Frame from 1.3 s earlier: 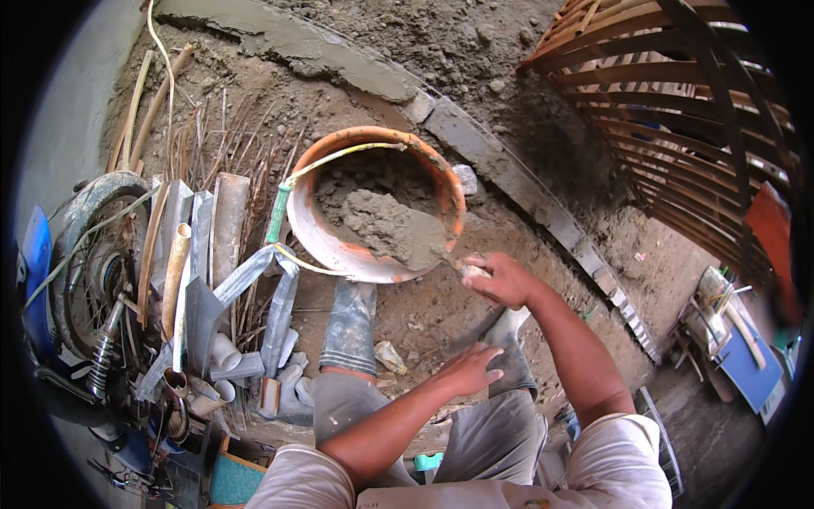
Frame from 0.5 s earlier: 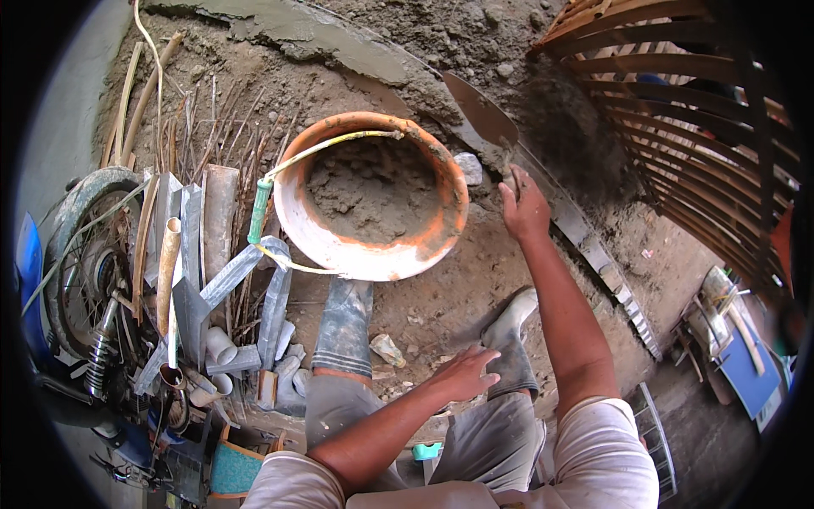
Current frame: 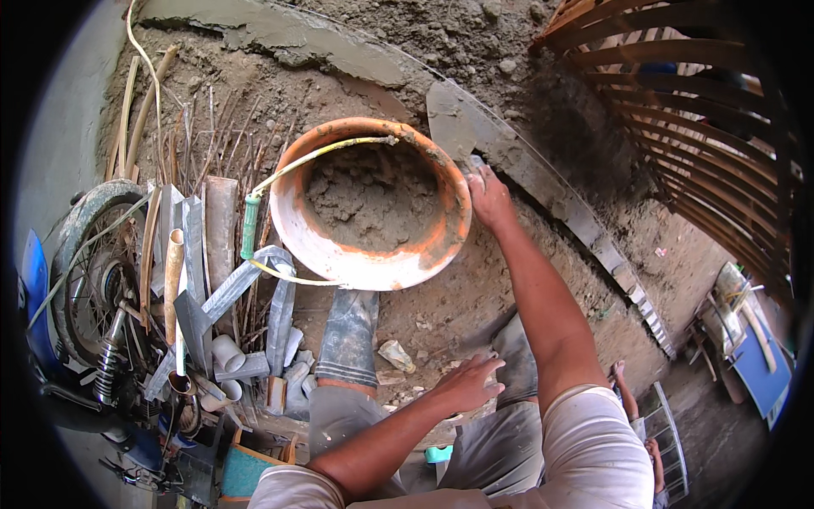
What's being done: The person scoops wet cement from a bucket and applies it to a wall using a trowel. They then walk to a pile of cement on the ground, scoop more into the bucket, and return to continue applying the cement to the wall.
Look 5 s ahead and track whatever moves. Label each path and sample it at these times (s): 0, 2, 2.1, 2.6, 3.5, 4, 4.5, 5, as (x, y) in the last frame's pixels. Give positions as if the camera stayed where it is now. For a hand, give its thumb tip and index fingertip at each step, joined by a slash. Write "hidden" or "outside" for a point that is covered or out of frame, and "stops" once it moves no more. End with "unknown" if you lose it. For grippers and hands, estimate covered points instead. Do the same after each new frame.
metal masonry trowel: (453, 130) (418, 226) (414, 227) (382, 240) (510, 156) (503, 195) (477, 172) (459, 155)
left hand: (502, 387)/(499, 361) (508, 366)/(505, 335) (507, 365)/(504, 333) (506, 375)/(504, 345) (499, 380)/(495, 357) (495, 383)/(490, 358) (491, 384)/(485, 358) (488, 386)/(486, 360)
right hand: (473, 178)/(483, 167) (440, 264)/(450, 254) (437, 268)/(449, 259) (418, 282)/(420, 260) (522, 205)/(529, 182) (504, 244)/(505, 238) (477, 219)/(488, 210) (459, 206)/(471, 198)

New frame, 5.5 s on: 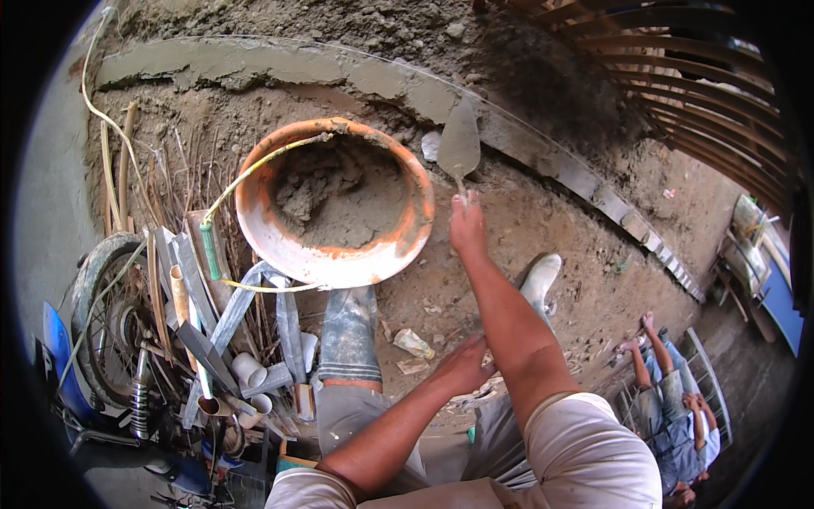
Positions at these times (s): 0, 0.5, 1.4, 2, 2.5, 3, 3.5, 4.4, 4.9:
orange bucket with green-grip handle: (336, 202) (336, 202) (336, 202) (341, 204) (437, 287) (472, 276) (477, 258) (484, 255) (491, 259)
metal masonry trowel: (459, 151) (447, 152) (511, 191) (522, 269) (595, 305) (534, 310) (494, 267) (490, 290) (472, 149)
left hand: (497, 364)/(495, 336) (497, 368)/(494, 340) (493, 358)/(491, 335) (280, 259)/(286, 267) (453, 375)/(453, 378) (417, 343)/(412, 340) (430, 323)/(418, 314) (440, 324)/(423, 317) (443, 323)/(426, 317)
right hand: (457, 197)/(470, 190) (446, 197)/(446, 198) (506, 264)/(519, 248) (533, 340)/(547, 313) (607, 360)/(612, 337) (563, 362)/(570, 338) (521, 295)/(524, 273) (538, 321)/(537, 296) (526, 198)/(526, 166)

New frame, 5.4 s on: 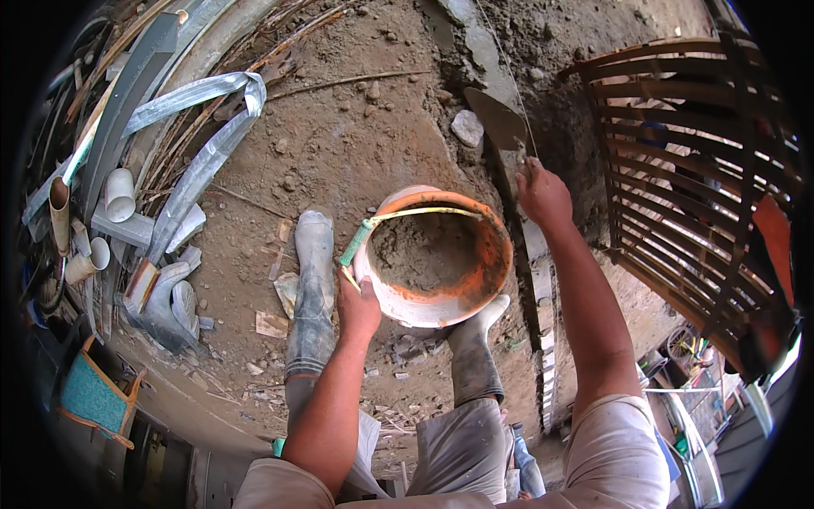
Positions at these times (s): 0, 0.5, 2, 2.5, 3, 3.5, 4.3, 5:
orange bucket with green-grip handle: (432, 257) (432, 259) (418, 243) (404, 246) (405, 247) (441, 251) (412, 244) (397, 242)
metal masonry trowel: (504, 126) (501, 105) (443, 269) (539, 215) (557, 197) (483, 264) (460, 284) (540, 203)
left hand: (365, 279)/(352, 265) (364, 281)/(349, 265) (368, 277)/(356, 256) (353, 277)/(344, 259) (358, 276)/(351, 257) (399, 286)/(384, 255) (367, 273)/(358, 251) (354, 270)/(346, 251)
right hand: (521, 173)/(531, 159) (528, 143)/(531, 141) (473, 315)/(474, 295) (534, 267)/(544, 251) (541, 253)/(554, 239) (505, 300)/(509, 294) (490, 330)/(488, 308) (530, 247)/(541, 235)

